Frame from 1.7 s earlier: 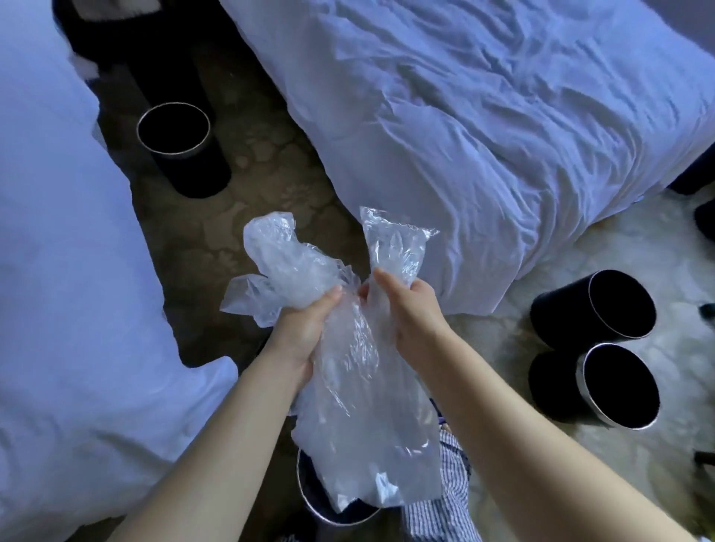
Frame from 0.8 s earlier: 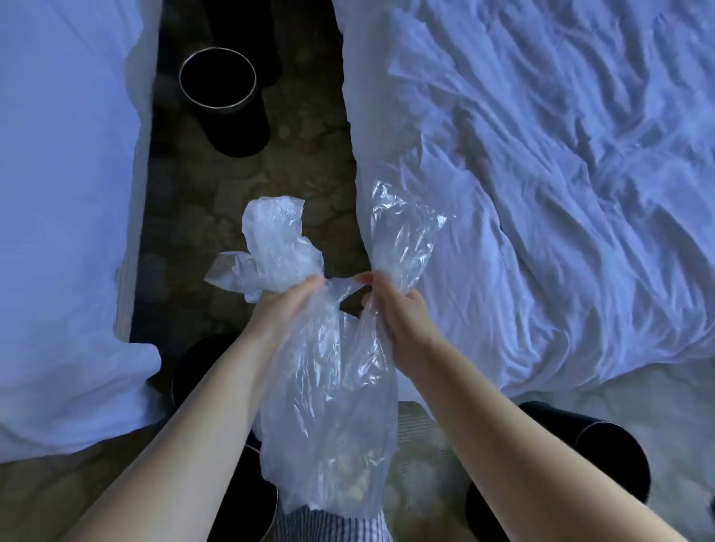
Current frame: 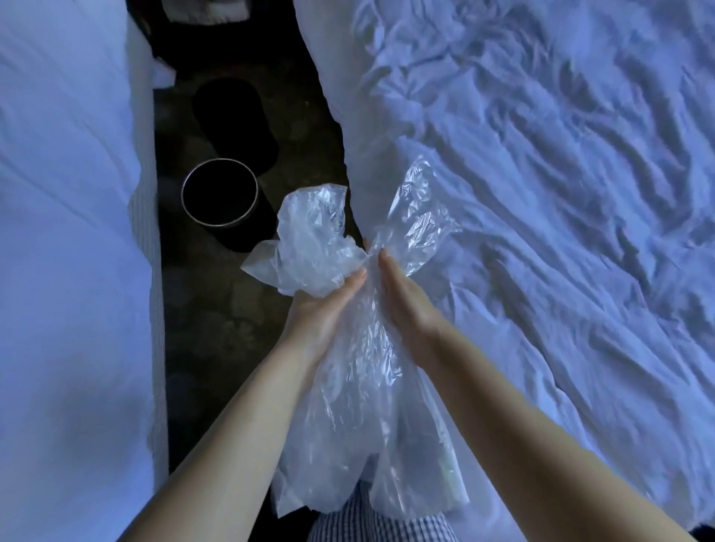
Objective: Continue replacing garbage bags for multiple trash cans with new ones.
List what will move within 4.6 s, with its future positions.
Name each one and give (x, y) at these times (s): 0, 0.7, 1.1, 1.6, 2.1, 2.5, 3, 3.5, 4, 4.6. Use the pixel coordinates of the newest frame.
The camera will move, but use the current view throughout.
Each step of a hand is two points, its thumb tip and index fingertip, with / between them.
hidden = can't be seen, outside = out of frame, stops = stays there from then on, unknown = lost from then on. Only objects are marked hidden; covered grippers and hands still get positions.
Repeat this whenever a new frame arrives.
bunch of clear plastic bags: (338, 352) (310, 82) (180, 8) outside outside outside outside outside outside outside
single clear plastic garbage bag: (404, 363) (385, 146) (269, 95) (226, 86) (256, 53) (269, 42) (232, 14) (177, 12) outside outside
left hand: (366, 269)/(364, 271) (322, 83)/(329, 87) (231, 30)/(239, 38) (204, 18)/(203, 20) outside outside outside outside outside outside
right hand: (376, 255)/(353, 264) (391, 82)/(369, 85) (265, 29)/(253, 51) (232, 20)/(241, 40) outside/(280, 16) outside/(310, 13) outside outside outside outside

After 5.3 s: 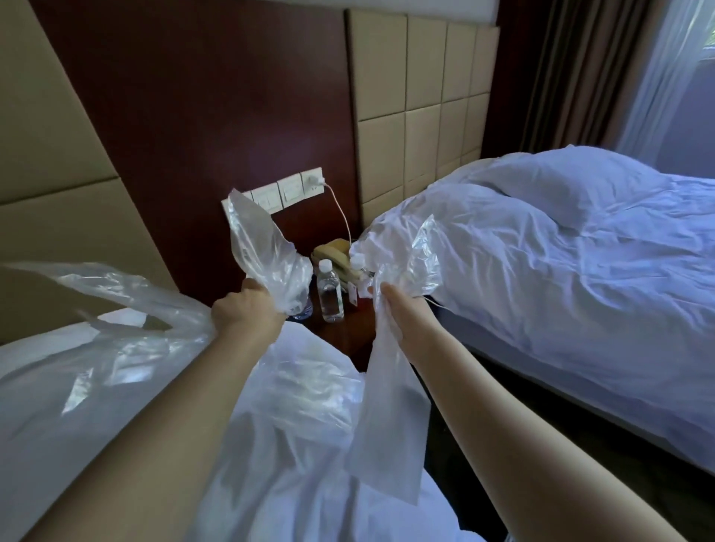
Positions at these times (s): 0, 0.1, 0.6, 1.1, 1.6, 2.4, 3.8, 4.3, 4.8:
bunch of clear plastic bags: (179, 346) (165, 361) (157, 400) (157, 400) (157, 400) hidden hidden hidden hidden
single clear plastic garbage bag: (393, 369) (387, 374) (379, 383) (419, 382) (669, 445) outside outside outside outside
left hand: (278, 305)/(247, 288) (271, 319)/(239, 304) (297, 345)/(225, 297) (365, 307)/(333, 276) (671, 392)/(654, 410) outside outside outside (656, 438)/(694, 443)
right hand: (382, 289)/(382, 294) (373, 297)/(375, 303) (363, 307)/(366, 315) (411, 300)/(405, 302) (660, 338)/(631, 339) outside outside outside outside

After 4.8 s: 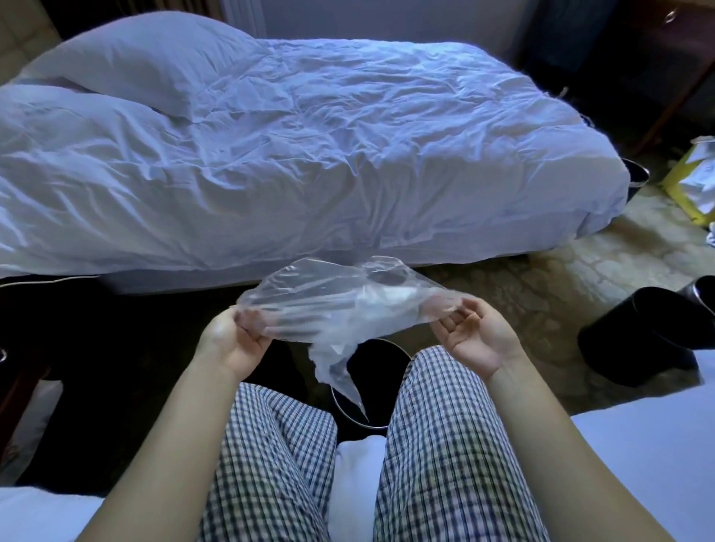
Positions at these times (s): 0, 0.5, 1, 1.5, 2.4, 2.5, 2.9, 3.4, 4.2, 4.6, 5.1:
single clear plastic garbage bag: (349, 311) (355, 339) (350, 383) (372, 329) (315, 314) (297, 307) (234, 296) (235, 323) (247, 367) (248, 372) (253, 368)
left hand: (248, 307)/(261, 297) (243, 321)/(241, 317) (282, 280)/(275, 304) (276, 301)/(268, 302) (261, 299)/(265, 297) (248, 281)/(252, 285) (187, 269)/(188, 274) (195, 325)/(198, 330) (202, 368)/(177, 348) (203, 345)/(201, 351) (202, 354)/(205, 360)
right hand: (452, 296)/(432, 293) (472, 321)/(470, 310) (326, 334)/(332, 322) (432, 256)/(430, 278) (343, 267)/(348, 265) (319, 256)/(319, 255) (274, 253)/(267, 252) (273, 297)/(268, 300) (274, 314)/(281, 301) (266, 332)/(267, 331) (266, 325)/(269, 329)

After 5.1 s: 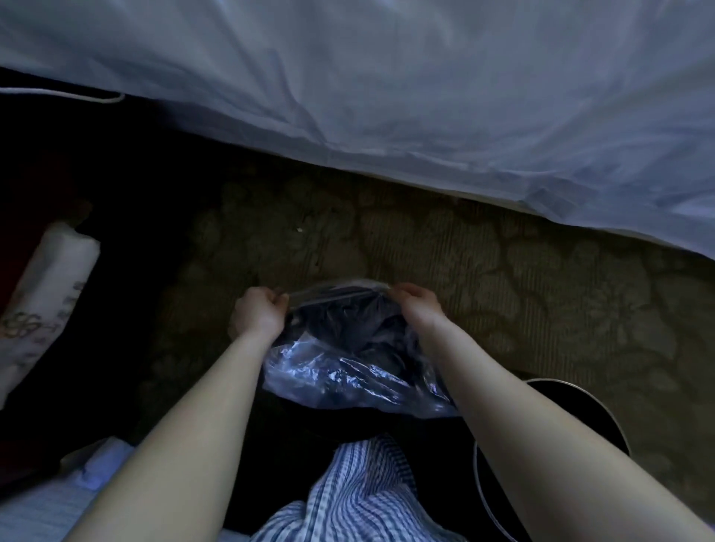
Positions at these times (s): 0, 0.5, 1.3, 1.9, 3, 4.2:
single clear plastic garbage bag: (352, 349) (346, 350) (344, 357) (350, 361) (355, 367) (348, 357)
left hand: (281, 293)/(282, 301) (259, 330)/(250, 322) (302, 407)/(308, 400) (290, 419)/(286, 399) (277, 398)/(283, 391) (284, 304)/(285, 302)
right hand: (393, 288)/(392, 286) (419, 309)/(425, 289) (408, 402)/(401, 400) (426, 420)/(405, 401) (408, 417)/(405, 412) (397, 289)/(394, 291)

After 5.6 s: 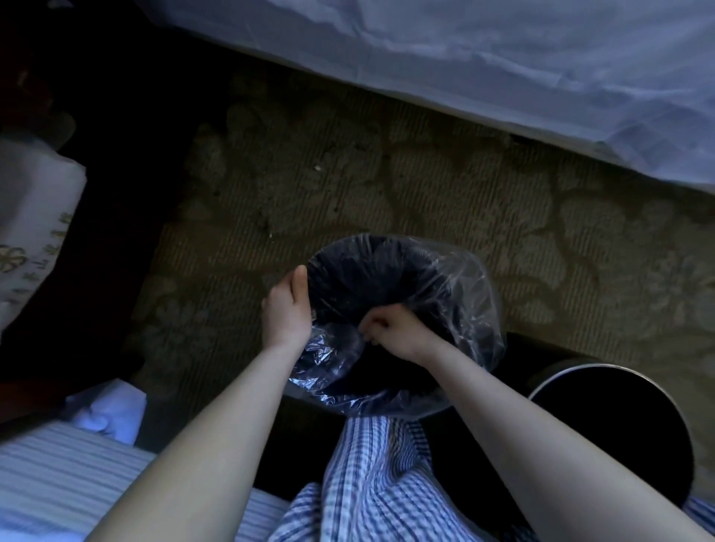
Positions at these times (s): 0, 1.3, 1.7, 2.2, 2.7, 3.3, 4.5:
black trash can sleeve with silver rim: (603, 436) (603, 436) (603, 436) (603, 436) (603, 436) (603, 436) (606, 467)
left hand: (298, 266)/(314, 279) (299, 262)/(314, 278) (278, 261)/(275, 264) (275, 326)/(289, 344) (288, 316)/(287, 335) (316, 293)/(278, 274) (548, 418)/(501, 400)
right hand: (370, 325)/(360, 335) (362, 298)/(354, 261) (405, 271)/(395, 256) (457, 285)/(464, 287) (454, 291)/(443, 293) (475, 262)/(454, 280) (665, 452)/(691, 442)

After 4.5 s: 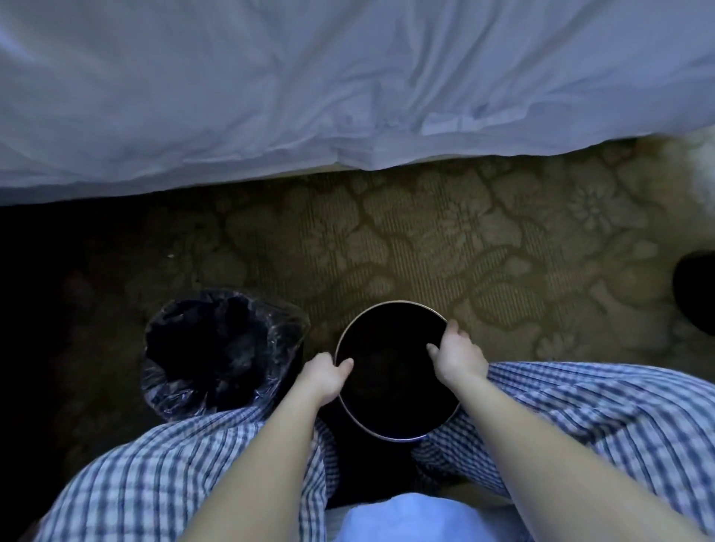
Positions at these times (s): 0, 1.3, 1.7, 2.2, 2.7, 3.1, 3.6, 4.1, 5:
black trash can sleeve with silver rim: (397, 371) (129, 307) (86, 358) (117, 375) (182, 370) (197, 361) (184, 366) (174, 369) (174, 369)
left hand: (349, 357)/(330, 362) outside outside (8, 375)/(15, 353) (134, 388)/(107, 372) (155, 380)/(120, 373) (145, 382)/(141, 382) outside unknown
right hand: (430, 342)/(452, 327) (349, 237)/(365, 295) (229, 279)/(240, 314) (233, 312)/(236, 333) (265, 334)/(269, 338) (269, 326)/(279, 330) (254, 351)/(263, 348) (71, 355)/(91, 362) unknown

